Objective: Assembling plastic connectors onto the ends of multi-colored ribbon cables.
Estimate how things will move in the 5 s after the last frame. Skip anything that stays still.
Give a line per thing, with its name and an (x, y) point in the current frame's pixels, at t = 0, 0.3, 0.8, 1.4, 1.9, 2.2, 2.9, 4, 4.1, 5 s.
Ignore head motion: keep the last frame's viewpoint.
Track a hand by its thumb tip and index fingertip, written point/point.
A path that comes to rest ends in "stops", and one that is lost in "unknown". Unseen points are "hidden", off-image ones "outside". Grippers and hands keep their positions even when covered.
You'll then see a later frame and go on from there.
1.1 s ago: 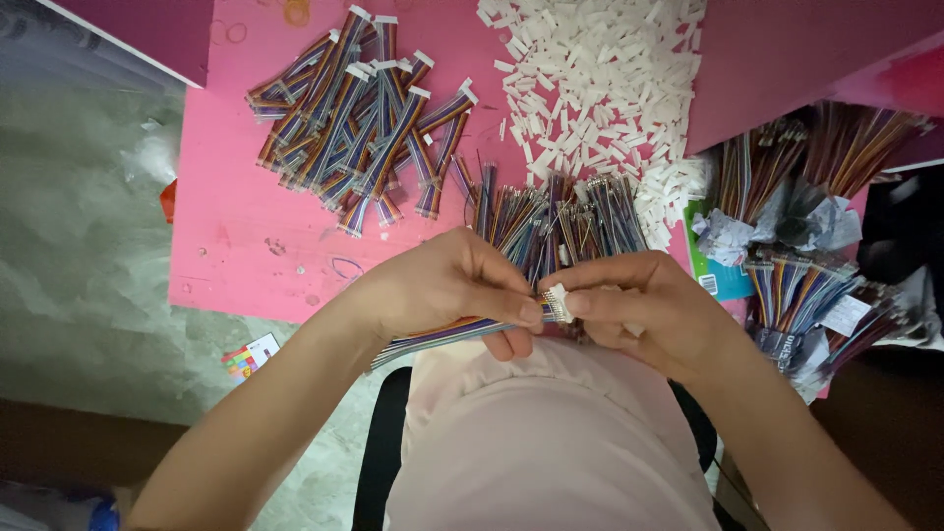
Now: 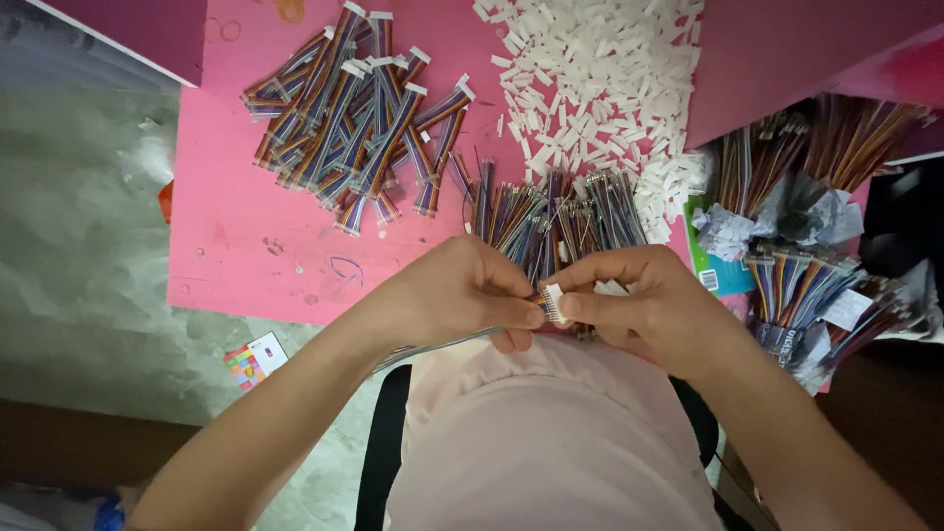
multi-colored ribbon cable: (450, 338) (451, 343) (531, 307) (531, 276) (374, 140) stops
white plastic connector: (556, 301) (547, 290) (547, 300) (551, 276) (360, 82) stops
multi-colored ribbon cable: hidden hidden hidden hidden hidden (525, 268) (524, 209) (513, 312) (516, 321) (502, 308)
handful of white connectors: (609, 288) (603, 295) (603, 298) (598, 279) (632, 272) hidden hidden hidden hidden hidden
left hand: (535, 317)/(528, 328) (537, 305)/(532, 319) (517, 311)/(510, 331) (531, 294)/(513, 306) (447, 228)/(436, 230) (504, 314)/(491, 316) (537, 264)/(514, 276) (548, 244)/(553, 260) (557, 264)/(559, 279) (543, 256)/(555, 262)
right hand: (566, 301)/(551, 294) (556, 300)/(549, 290) (553, 305)/(545, 297) (562, 280)/(552, 272) (618, 217)/(596, 237) (556, 287)/(553, 305) (552, 293)/(561, 327) (603, 230)/(563, 259) (583, 227)/(540, 239) (586, 232)/(551, 240)

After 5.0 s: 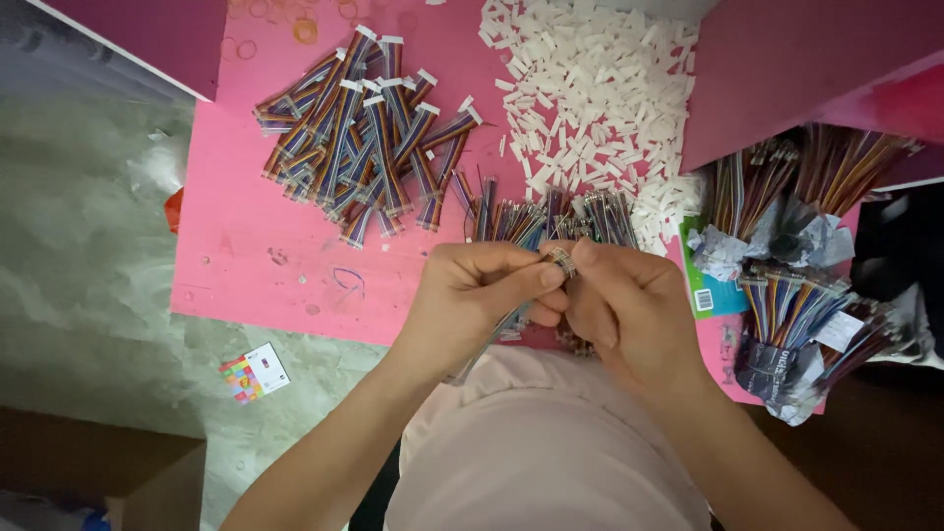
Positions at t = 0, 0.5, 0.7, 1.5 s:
multi-colored ribbon cable: (506, 322) (532, 273) (535, 271) (511, 333)
handful of white connectors: hidden hidden (610, 308) (608, 339)
left hand: (547, 272)/(558, 278) (536, 275)/(551, 277) (534, 275)/(547, 272) (537, 310)/(553, 313)
right hand: (589, 249)/(554, 256) (583, 252)/(543, 254) (602, 265)/(547, 242) (567, 304)/(545, 304)

